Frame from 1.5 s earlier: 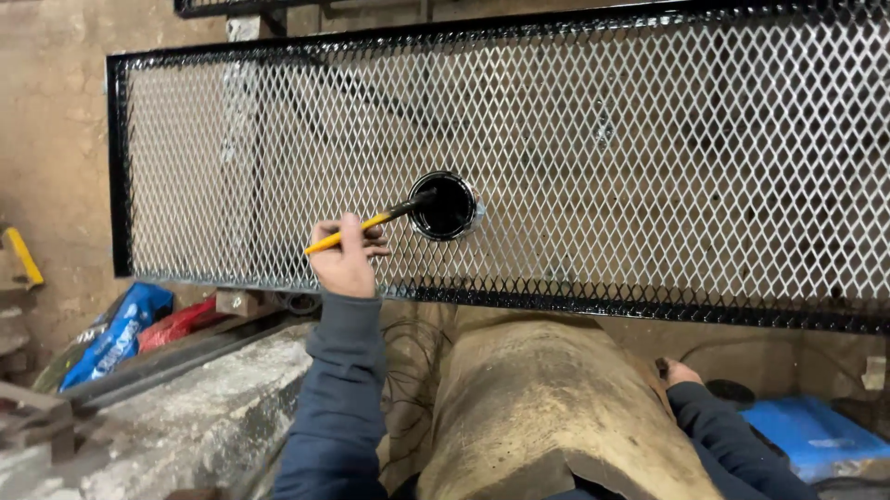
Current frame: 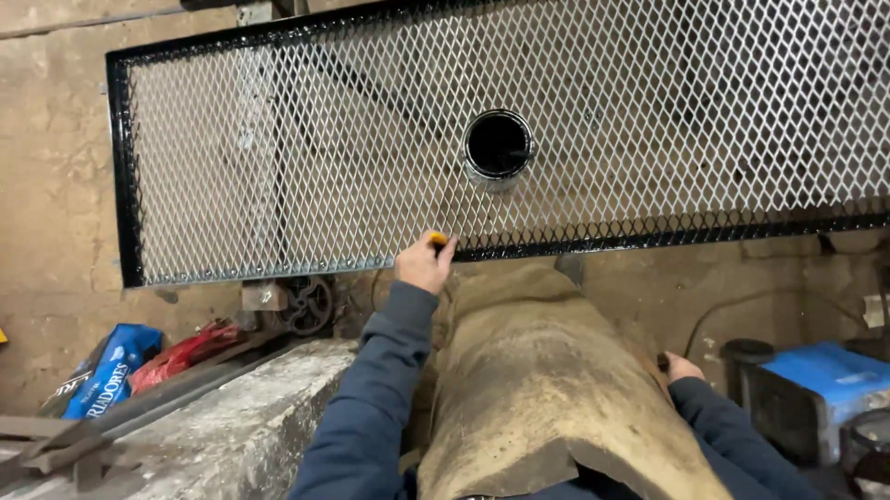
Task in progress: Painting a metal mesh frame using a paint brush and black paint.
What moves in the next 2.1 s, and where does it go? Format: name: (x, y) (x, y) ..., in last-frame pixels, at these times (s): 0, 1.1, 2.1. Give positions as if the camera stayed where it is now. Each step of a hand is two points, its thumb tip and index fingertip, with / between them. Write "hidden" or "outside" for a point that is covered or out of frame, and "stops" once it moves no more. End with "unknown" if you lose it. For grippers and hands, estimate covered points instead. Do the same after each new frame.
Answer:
yellow-handled paint brush: (437, 244) (446, 212) (425, 228)
left hand: (453, 241)/(441, 242) (457, 211)/(442, 213) (445, 228)/(432, 231)
right hand: (666, 363)/(660, 352) (680, 312)/(677, 290) (674, 299)/(677, 293)

